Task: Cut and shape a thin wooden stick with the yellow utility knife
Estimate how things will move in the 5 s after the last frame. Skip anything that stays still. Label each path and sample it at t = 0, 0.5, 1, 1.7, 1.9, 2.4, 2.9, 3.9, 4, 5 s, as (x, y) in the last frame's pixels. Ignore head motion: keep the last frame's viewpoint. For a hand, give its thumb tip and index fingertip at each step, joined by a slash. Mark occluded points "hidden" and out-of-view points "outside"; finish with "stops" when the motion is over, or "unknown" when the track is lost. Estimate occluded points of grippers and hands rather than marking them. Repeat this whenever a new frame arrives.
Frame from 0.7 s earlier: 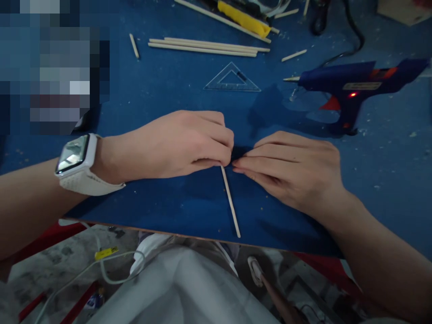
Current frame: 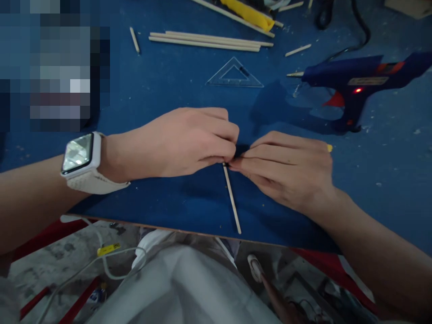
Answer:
yellow utility knife: (329, 148) (240, 163) (247, 162) (252, 162) (252, 163) (233, 166) hidden hidden hidden hidden
right hand: (233, 161)/(231, 168) (238, 162)/(234, 164) (248, 156)/(243, 159) (249, 157)/(251, 167) (249, 157)/(247, 167) (241, 157)/(248, 171) (246, 156)/(235, 162) (241, 158)/(239, 161) stops

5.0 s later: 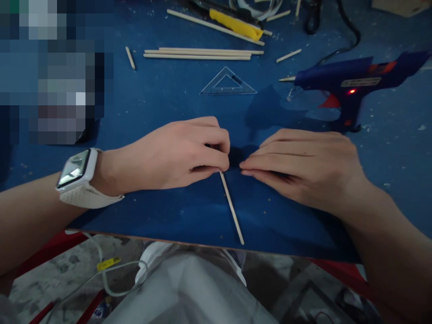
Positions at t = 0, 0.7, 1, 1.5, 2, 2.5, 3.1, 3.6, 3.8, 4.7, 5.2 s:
yellow utility knife: hidden (229, 172) (239, 170) (234, 171) (234, 173) (230, 173) (228, 173) (230, 173) (230, 174) (329, 145) (234, 170)
right hand: (241, 163)/(240, 168) (237, 168)/(232, 173) (245, 161)/(244, 167) (242, 161)/(241, 168) (244, 161)/(240, 169) (240, 165)/(231, 174) (237, 171)/(233, 172) (243, 167)/(234, 172) (242, 165)/(235, 171) (240, 163)/(234, 173) (237, 163)/(236, 173)

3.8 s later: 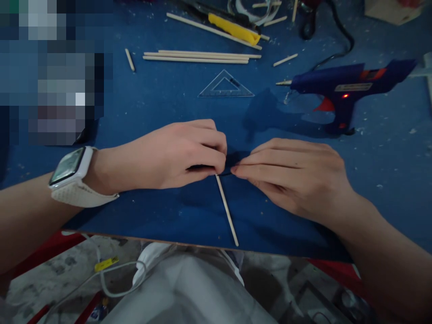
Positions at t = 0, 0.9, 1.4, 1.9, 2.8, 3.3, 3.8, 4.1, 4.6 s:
yellow utility knife: (227, 175) (322, 147) (231, 171) (319, 146) (319, 146) (319, 146) (318, 145) (317, 146) (305, 153)
right hand: (238, 166)/(231, 173) (237, 164)/(231, 174) (234, 164)/(233, 174) (233, 167)/(232, 175) (232, 167)/(231, 175) (232, 167)/(234, 175) (230, 168)/(234, 176) (231, 165)/(235, 177) (226, 169)/(227, 180)

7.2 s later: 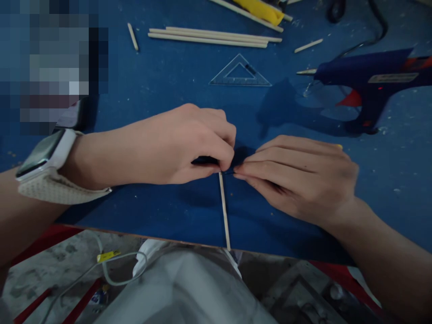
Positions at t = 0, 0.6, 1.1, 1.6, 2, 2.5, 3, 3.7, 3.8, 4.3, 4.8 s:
yellow utility knife: (339, 147) (339, 147) (339, 148) (338, 145) (339, 143) (333, 144) (333, 145) (328, 148) (338, 145) (336, 145) (334, 145)
right hand: (238, 168)/(235, 173) (236, 166)/(235, 173) (236, 168)/(236, 173) (239, 165)/(236, 172) (239, 164)/(235, 173) (231, 171)/(231, 172) (242, 165)/(229, 172) (231, 166)/(233, 174) (236, 165)/(234, 172) (244, 161)/(236, 171) (236, 165)/(234, 173)

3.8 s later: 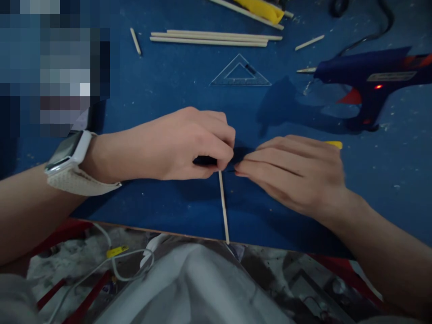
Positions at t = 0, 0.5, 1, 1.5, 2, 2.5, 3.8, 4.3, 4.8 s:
yellow utility knife: (333, 145) (332, 145) (330, 145) (335, 153) (339, 151) (335, 151) (336, 162) hidden hidden
right hand: (237, 164)/(235, 170) (245, 159)/(237, 170) (237, 164)/(234, 172) (237, 165)/(234, 172) (242, 162)/(239, 172) (243, 162)/(237, 172) (232, 165)/(236, 175) (249, 165)/(247, 170) (246, 164)/(241, 170)

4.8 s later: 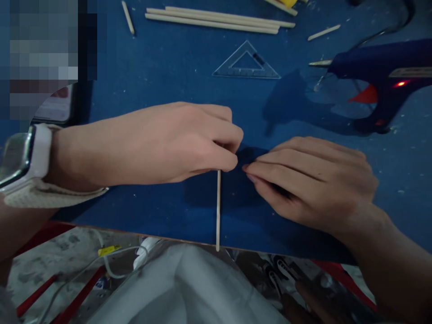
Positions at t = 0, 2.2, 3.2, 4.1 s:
thin wooden stick: (219, 208) (230, 197) (230, 205) (231, 204)
yellow utility knife: hidden hidden (352, 157) (249, 166)
left hand: (221, 157)/(209, 171) (236, 163)/(221, 167) stops

